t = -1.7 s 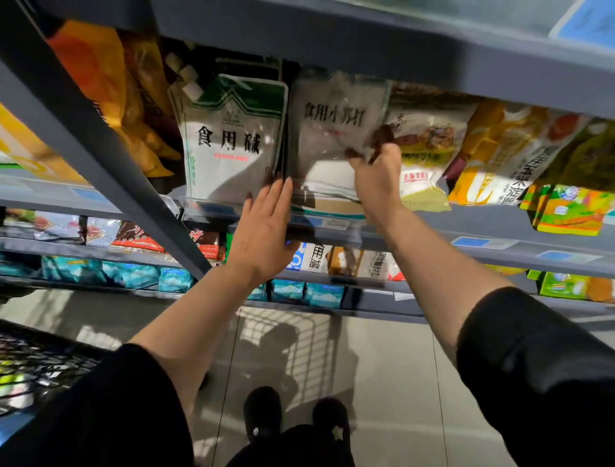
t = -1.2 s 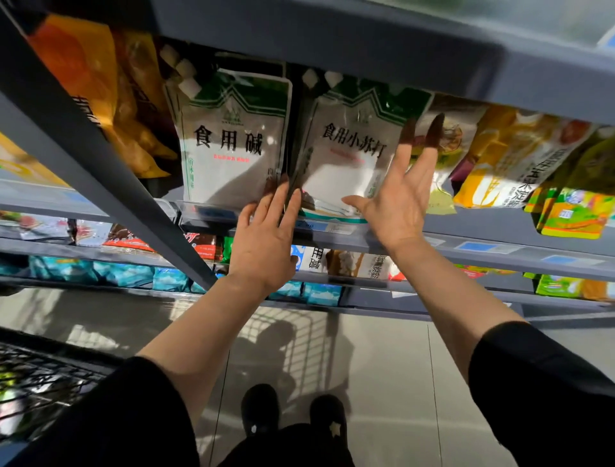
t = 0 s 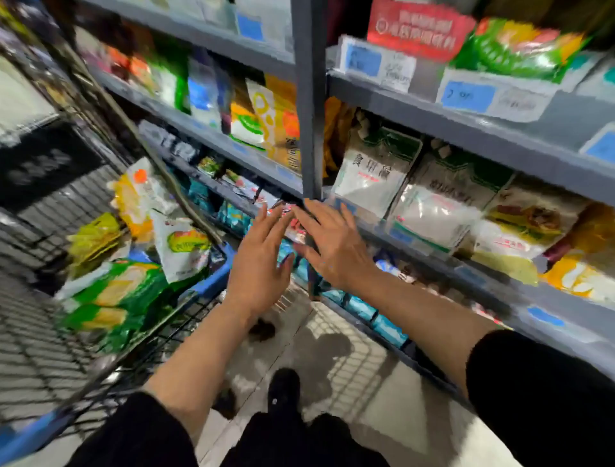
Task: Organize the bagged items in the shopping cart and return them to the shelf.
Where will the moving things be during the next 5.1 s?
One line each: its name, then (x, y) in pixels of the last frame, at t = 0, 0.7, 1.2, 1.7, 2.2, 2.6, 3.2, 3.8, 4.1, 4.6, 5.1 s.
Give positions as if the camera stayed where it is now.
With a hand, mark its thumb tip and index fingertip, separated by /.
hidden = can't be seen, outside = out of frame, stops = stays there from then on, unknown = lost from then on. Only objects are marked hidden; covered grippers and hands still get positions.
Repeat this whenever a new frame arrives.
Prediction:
green and orange baking powder bag: (130, 286) (83, 290) (117, 290) (110, 289) (66, 334) (73, 346) (38, 330) hidden hidden hidden hidden
green and orange baking powder bag: hidden hidden (71, 313) (71, 313) (129, 299) (129, 309) (95, 306) (71, 348) (73, 348) (69, 322) (34, 312)
green and orange baking powder bag: hidden hidden hidden hidden hidden hidden hidden (111, 305) (110, 306) (77, 257) (73, 281)
left hand: (290, 254)/(287, 212) (71, 310)/(29, 292) (113, 315)/(82, 308) (100, 308)/(82, 310) (70, 341)/(35, 341) (71, 355)/(37, 350) (38, 325)/(40, 318) (67, 348)/(12, 353) (69, 349)/(15, 354) (66, 320)/(24, 322) (49, 286)/(37, 291)
right hand: (294, 243)/(294, 205) (103, 283)/(102, 257) (119, 293)/(136, 267) (123, 281)/(125, 261) (124, 293)/(140, 277) (120, 313)/(136, 267) (93, 280)/(99, 266) (118, 308)/(138, 284) (113, 320)/(130, 287) (88, 255)/(84, 242) (89, 295)/(88, 271)

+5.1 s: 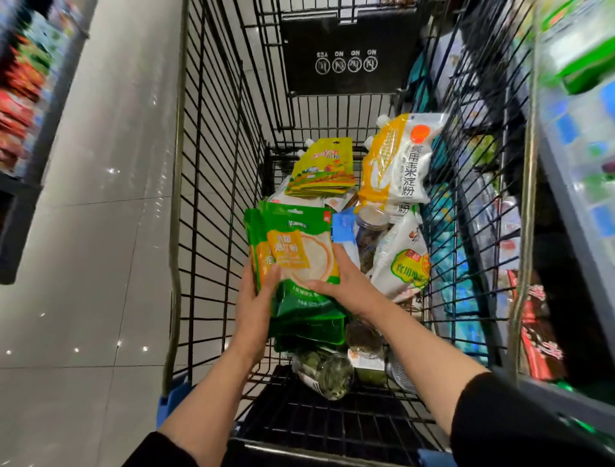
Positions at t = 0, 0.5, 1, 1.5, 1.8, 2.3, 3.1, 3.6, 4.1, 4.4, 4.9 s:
green and orange baking powder bag: (303, 258) (274, 263) (279, 266) (279, 265) (283, 265) (256, 277) hidden hidden hidden hidden hidden
blue and white edible alkali bag: (344, 234) (327, 245) (327, 245) (330, 245) (335, 240) (381, 234) hidden hidden hidden hidden hidden
left hand: (287, 265)/(273, 247) (276, 290)/(246, 261) (279, 293)/(247, 260) (280, 293)/(249, 261) (282, 291)/(251, 258) (280, 283)/(248, 223) unknown
right hand: (304, 281)/(315, 243) (330, 261)/(349, 249) (333, 257)/(353, 240) (323, 260)/(349, 247) (339, 248)/(339, 252) (401, 264)/(391, 259) unknown

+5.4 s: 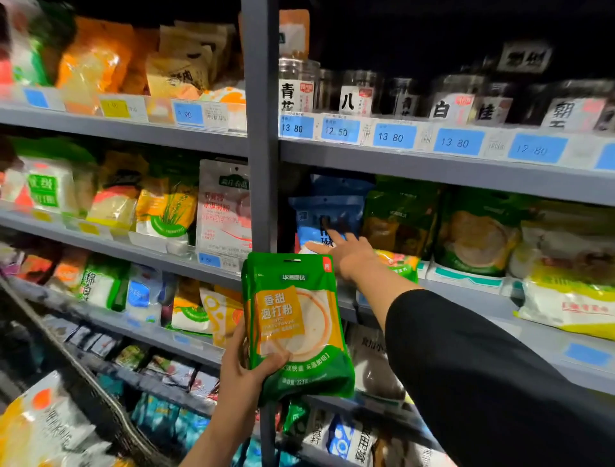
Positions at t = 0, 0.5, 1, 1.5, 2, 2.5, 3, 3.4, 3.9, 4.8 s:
green and orange baking powder bag: hidden hidden (428, 280) hidden hidden hidden (367, 253) (374, 266) (391, 265) (454, 270)
green and orange baking powder bag: hidden hidden hidden (422, 269) (405, 267) (407, 267) (408, 269) (433, 271) (481, 247) (503, 214)
green and orange baking powder bag: (296, 324) (359, 315) (517, 302) (525, 250) (487, 244) (468, 242) (487, 216) (487, 216) hidden hidden
left hand: (295, 360)/(256, 311) (343, 344)/(311, 299) (447, 289)/(441, 271) (394, 266)/(390, 245) (377, 257)/(382, 244) (377, 256)/(382, 242) (384, 262)/(380, 244) (374, 259)/(378, 248) (372, 259)/(375, 246) (440, 272)/(443, 257)
right hand: (337, 263)/(308, 242) (361, 278)/(376, 289) (523, 290)/(551, 298) (557, 255)/(573, 261) (518, 269)/(508, 276) (441, 296)/(477, 269) (420, 252)/(455, 272) (459, 262)/(482, 258) (516, 260)/(528, 253) (466, 272)/(481, 246)

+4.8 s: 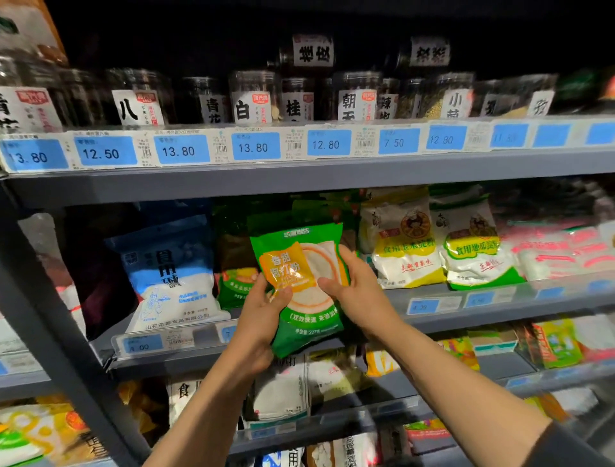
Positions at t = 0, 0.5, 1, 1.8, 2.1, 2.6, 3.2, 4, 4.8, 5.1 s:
green and orange baking powder bag: (303, 281) (331, 244) (327, 250) (297, 304) stops
left hand: (292, 285)/(292, 269) (308, 274)/(294, 249) (310, 281)/(301, 265) (169, 326)/(157, 309) outside unknown
right hand: (314, 278)/(324, 246) (342, 254)/(355, 257) (341, 280)/(360, 263) (180, 330)/(178, 308) (85, 462)/(73, 413) outside outside outside unknown

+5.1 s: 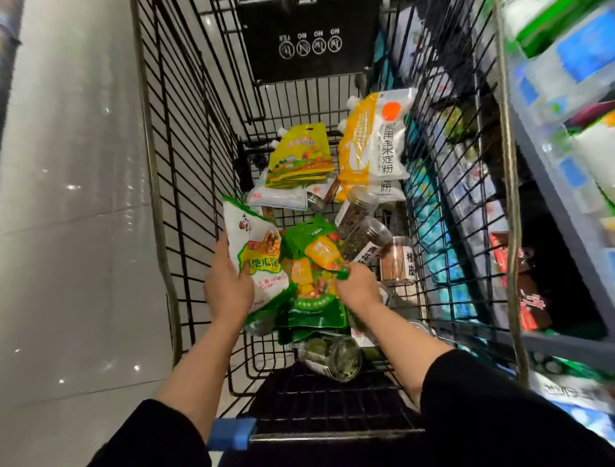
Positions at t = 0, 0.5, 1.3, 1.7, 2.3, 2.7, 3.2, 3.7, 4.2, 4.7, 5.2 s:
white and green sweet potato starch bag: (258, 260) (263, 283) (273, 322) (219, 228) (224, 198) (297, 242) (570, 355) outside outside outside outside
green baking soda bag with vegetable picture: (320, 248) (319, 247) (260, 263) (263, 271) (271, 252) (323, 191) outside hidden hidden hidden hidden
green baking soda bag with vegetable picture: (309, 287) (309, 287) (309, 287) (313, 269) (339, 209) (458, 193) hidden hidden hidden hidden hidden
left hand: (245, 262)/(229, 228) (251, 280)/(232, 257) (268, 276)/(251, 265) (245, 273)/(232, 261) (249, 255)/(237, 239) (326, 198)/(316, 171) unknown
right hand: (333, 278)/(341, 272) (341, 268)/(337, 267) (285, 284)/(282, 282) (315, 302)/(334, 283) (359, 230)/(359, 206) (509, 196)/(564, 155) unknown

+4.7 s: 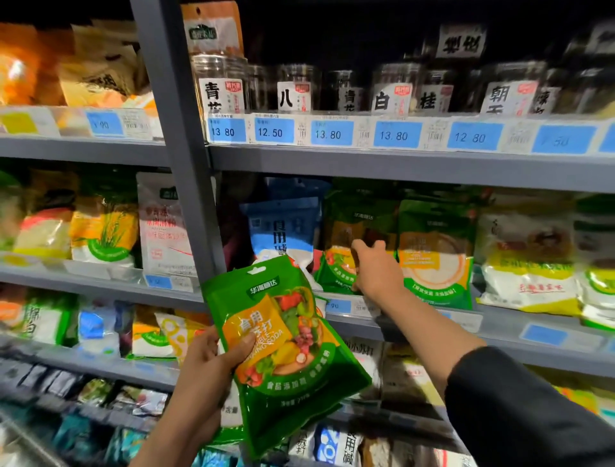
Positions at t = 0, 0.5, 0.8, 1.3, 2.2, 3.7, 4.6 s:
white and green sweet potato starch bag: (230, 409) (241, 414) (274, 406) (277, 351) (268, 342) outside outside
green baking soda bag with vegetable picture: (281, 349) (300, 351) (335, 346) (363, 240) (356, 243) (347, 263) (347, 263)
left hand: (256, 339)/(254, 326) (269, 349)/(267, 331) (299, 358)/(291, 326) (259, 351)/(252, 316) (250, 342)/(248, 307) outside outside/(597, 278)
right hand: (360, 281)/(354, 246) (298, 316)/(337, 319) (341, 334)/(342, 310) (388, 223)/(398, 231) (354, 265)/(387, 246) outside outside

